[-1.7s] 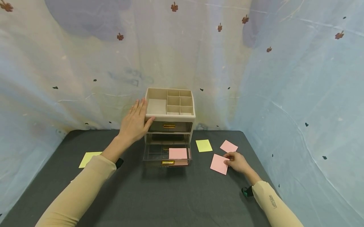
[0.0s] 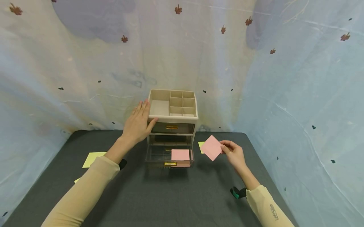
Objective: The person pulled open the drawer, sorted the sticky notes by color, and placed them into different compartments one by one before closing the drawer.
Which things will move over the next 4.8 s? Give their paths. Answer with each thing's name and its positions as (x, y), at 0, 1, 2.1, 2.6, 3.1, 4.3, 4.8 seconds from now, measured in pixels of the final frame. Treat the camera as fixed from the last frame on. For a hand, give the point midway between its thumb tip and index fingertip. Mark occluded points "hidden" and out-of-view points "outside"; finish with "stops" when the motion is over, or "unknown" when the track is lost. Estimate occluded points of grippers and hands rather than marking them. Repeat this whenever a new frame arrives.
pink sticky note: (212, 148) (192, 144) (171, 149) (165, 151) (160, 154) stops
right hand: (218, 145) (199, 139) (176, 143) (168, 146) (162, 149) (160, 150) (160, 152)

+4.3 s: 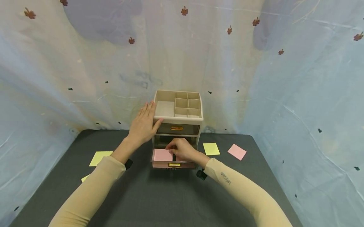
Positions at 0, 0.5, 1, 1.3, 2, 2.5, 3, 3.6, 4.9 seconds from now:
right hand: (164, 151) (164, 152) (165, 150) (165, 148) (178, 142) (195, 143) (211, 146) (229, 146) (239, 149)

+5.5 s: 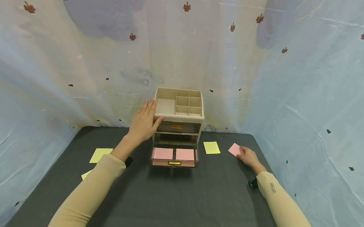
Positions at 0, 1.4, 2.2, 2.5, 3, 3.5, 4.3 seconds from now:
pink sticky note: (235, 150) (239, 152) (234, 143) (228, 139) (216, 137) (202, 139) (183, 149)
right hand: (237, 152) (243, 149) (240, 139) (233, 136) (220, 133) (206, 135) (184, 144)

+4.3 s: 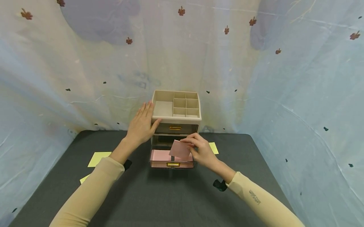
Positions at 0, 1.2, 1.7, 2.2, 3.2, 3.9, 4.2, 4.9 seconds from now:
pink sticky note: (181, 149) (173, 155) stops
right hand: (182, 145) (172, 151) (171, 149) (172, 149) (173, 145) (181, 150) (177, 161) (169, 172)

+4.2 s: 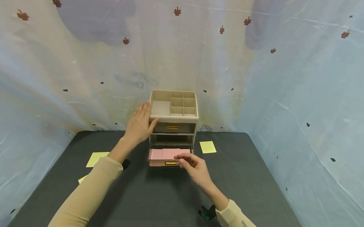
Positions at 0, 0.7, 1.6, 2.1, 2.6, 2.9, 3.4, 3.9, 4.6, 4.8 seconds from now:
clear drawer with gold handle: (171, 158) (171, 158) (171, 157) (171, 156) (171, 154) (171, 152) (171, 150) (171, 147) (171, 145) (171, 144)
right hand: (175, 160) (167, 171) (168, 165) (168, 163) (168, 161) (168, 160) (168, 156) (169, 153) (169, 149) (169, 147)

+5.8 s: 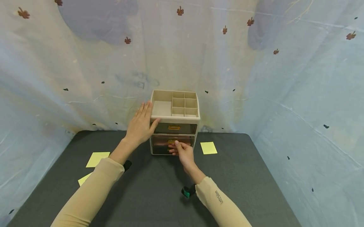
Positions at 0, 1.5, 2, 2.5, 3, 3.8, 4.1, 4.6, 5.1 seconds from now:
clear drawer with gold handle: (167, 151) (167, 151) (167, 151) (172, 149) (172, 150) (172, 151) (172, 152) (172, 154) (172, 157)
right hand: (171, 143) (168, 151) (169, 154) (171, 152) (171, 150) (171, 153) (170, 154) (170, 157) (170, 161)

